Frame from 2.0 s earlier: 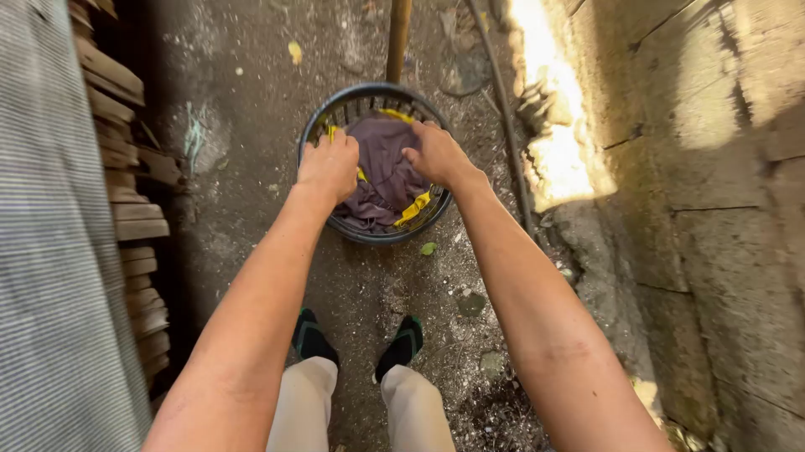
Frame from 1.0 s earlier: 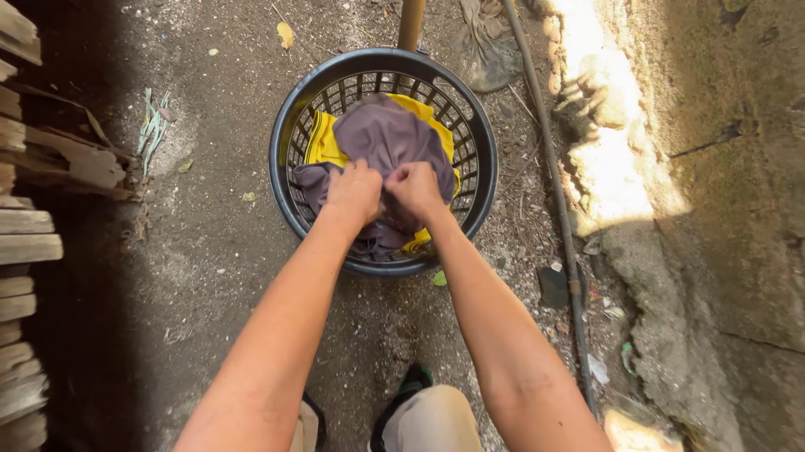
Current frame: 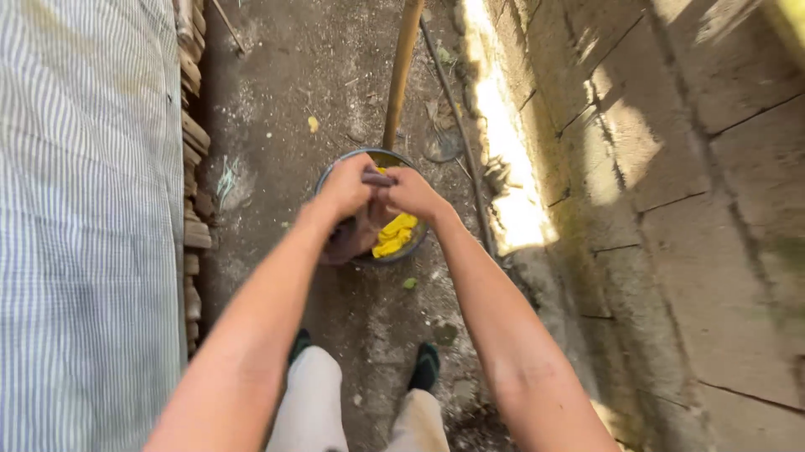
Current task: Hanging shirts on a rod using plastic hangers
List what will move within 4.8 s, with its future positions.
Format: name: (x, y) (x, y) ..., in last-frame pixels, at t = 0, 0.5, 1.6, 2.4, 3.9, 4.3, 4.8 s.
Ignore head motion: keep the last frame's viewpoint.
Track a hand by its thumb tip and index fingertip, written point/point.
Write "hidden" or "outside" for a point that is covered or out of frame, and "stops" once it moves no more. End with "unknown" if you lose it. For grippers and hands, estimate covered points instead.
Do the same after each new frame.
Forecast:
mauve T-shirt with white logo: (357, 223) (403, 232) (440, 251) (407, 240) (423, 177) (548, 116) (560, 104)
left hand: (370, 187)/(378, 174) (375, 166)/(392, 154) (369, 197)/(362, 189) (366, 142)/(366, 121) outside outside outside
right hand: (377, 196)/(382, 192) (385, 211)/(386, 165) (459, 151)/(443, 150) (405, 135)/(405, 130) outside outside outside

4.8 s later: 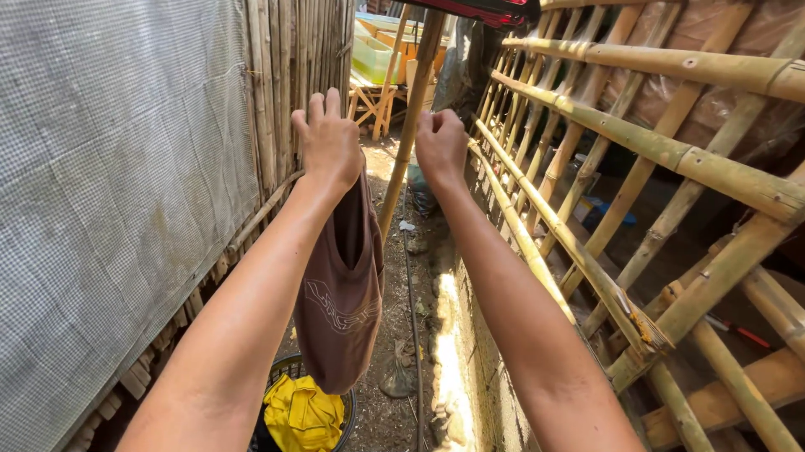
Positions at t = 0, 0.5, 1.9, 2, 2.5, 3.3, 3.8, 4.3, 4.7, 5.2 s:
mauve T-shirt with white logo: (340, 291) (304, 286) (270, 258) (269, 254) (244, 247) (230, 302) (231, 276) (280, 248) (271, 229) (268, 177)
left hand: (335, 149)/(350, 150) (318, 126)/(333, 132) (311, 88)/(326, 91) (328, 86)/(331, 81) (324, 90)/(324, 91) (312, 192)/(318, 193) (321, 150)/(330, 152) (347, 122)/(356, 126) (379, 98)/(381, 103) (389, 0)/(392, 45)
right hand: (420, 113)/(419, 125) (396, 80)/(398, 101) (368, 86)/(372, 111) (368, 85)/(369, 112) (362, 80)/(359, 105) (323, 222)/(316, 208) (323, 163)/(316, 155) (340, 96)/(358, 111) (336, 64)/(340, 80) (407, 17)/(437, 52)

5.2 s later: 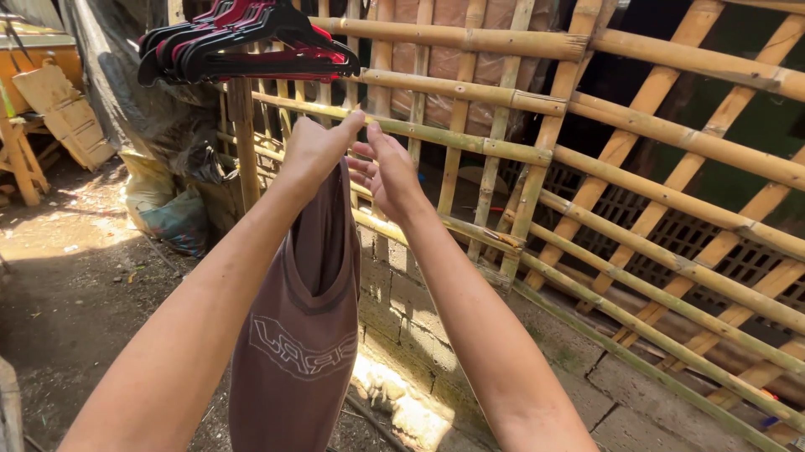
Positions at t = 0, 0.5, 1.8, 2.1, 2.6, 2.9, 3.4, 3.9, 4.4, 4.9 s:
mauve T-shirt with white logo: (299, 321) (307, 273) (252, 295) (245, 290) (207, 260) (178, 243) (182, 242) (201, 240) (199, 253) (207, 276)
black plastic hanger: (279, 48) (279, 48) (279, 48) (279, 48) (279, 48) (279, 48) (282, 30) (288, 25) (294, 24) (299, 52)
left hand: (378, 117)/(339, 140) (361, 119)/(335, 121) (247, 86)/(249, 89) (255, 95)/(240, 106) (210, 60)/(159, 71) (215, 62)/(176, 60) (214, 58)/(199, 45) (213, 52)/(206, 55) (228, 62)/(225, 56) (230, 110)/(230, 120)
right hand: (371, 119)/(366, 131) (362, 106)/(367, 115) (310, 98)/(316, 110) (290, 104)/(299, 118) (244, 78)/(265, 96) (234, 58)/(252, 82) (234, 54)/(240, 72) (235, 58)/(240, 78) (250, 67)/(251, 87) (255, 105)/(247, 117)

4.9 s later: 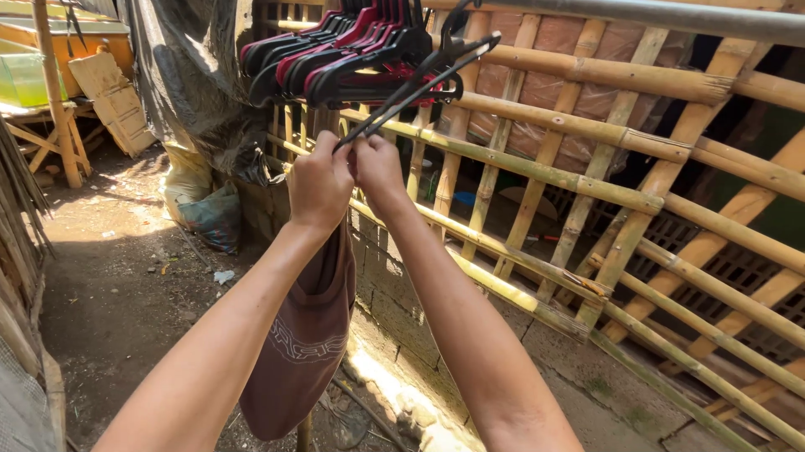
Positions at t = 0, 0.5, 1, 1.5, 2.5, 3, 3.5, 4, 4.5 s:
mauve T-shirt with white logo: (304, 329) (360, 420) (442, 442) (495, 425) (430, 428) (435, 425) (437, 422) (457, 438) (466, 433)
black plastic hanger: (421, 85) (510, 204) (567, 406) (579, 395) (551, 393) (553, 411) (528, 395) (496, 422) (523, 424)
left hand: (344, 145)/(341, 155) (431, 251)/(424, 257) (506, 338)/(499, 330) (493, 321)/(486, 319) (476, 313)/(461, 302) (470, 313)/(456, 305) (494, 323)/(491, 322) (501, 380)/(512, 369) (503, 379)/(512, 384)
right hand: (357, 135)/(346, 147) (457, 217)/(473, 211) (547, 349)/(550, 355) (563, 356)/(565, 362) (547, 373)/(545, 393) (541, 392)/(546, 415) (522, 369)/(519, 386) (500, 391)/(488, 396) (555, 408)/(533, 413)

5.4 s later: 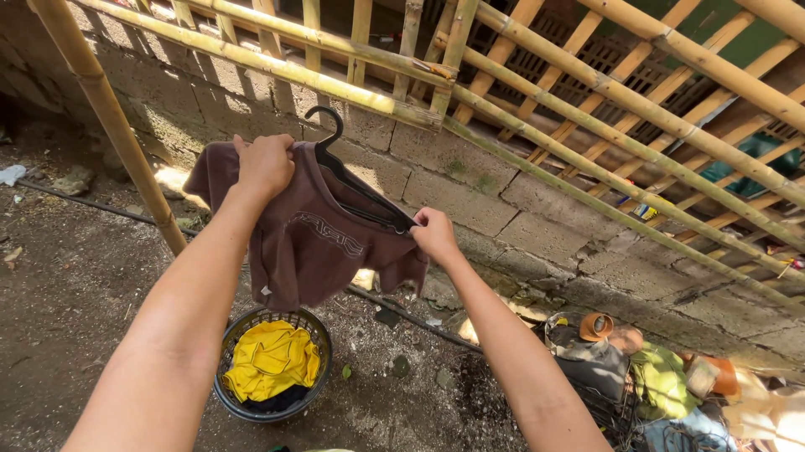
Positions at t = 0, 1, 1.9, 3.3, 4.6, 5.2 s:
mauve T-shirt with white logo: (308, 232) (348, 263) (381, 235) (403, 238) (437, 266) (499, 266)
black plastic hanger: (330, 176) (368, 178) (402, 177) (443, 189) (500, 167) (584, 158)
left hand: (290, 159)/(295, 158) (322, 172)/(335, 165) (340, 156)/(357, 155) (396, 168)/(402, 169) (462, 157)/(462, 147) (543, 144)/(543, 133)
right hand: (413, 231)/(411, 226) (425, 206)/(427, 204) (454, 213)/(457, 204) (478, 216)/(478, 208) (562, 234)/(569, 221) (606, 214)/(626, 214)

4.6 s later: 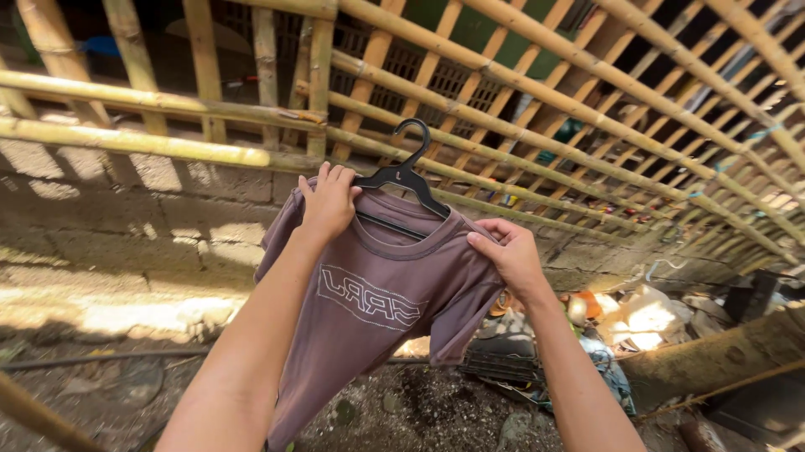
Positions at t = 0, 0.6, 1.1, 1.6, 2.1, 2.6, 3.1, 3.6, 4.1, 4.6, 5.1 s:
mauve T-shirt with white logo: (367, 299) (422, 280) (463, 260) (515, 267) (563, 254) (609, 252) (634, 246) (629, 212) (587, 183) (587, 194) (591, 193)
black plastic hanger: (398, 191) (463, 168) (528, 140) (608, 128) (704, 103) (781, 88) outside outside outside (720, 5) (714, 15)
left hand: (358, 188)/(355, 179) (425, 161)/(421, 151) (512, 139)/(503, 118) (586, 131)/(580, 109) (675, 105)/(645, 74) (730, 99)/(708, 69) (769, 81)/(741, 51) (771, 27)/outside (723, 29)/(702, 46) (715, 54)/(691, 65) (658, 52)/(637, 28)
right hand: (469, 237)/(470, 225) (495, 211)/(509, 207) (552, 177)/(572, 170) (632, 159)/(648, 151) (733, 137)/(754, 131) outside outside outside (767, 6)/(790, 2) (746, 38)/(765, 30) (738, 76)/(762, 58)

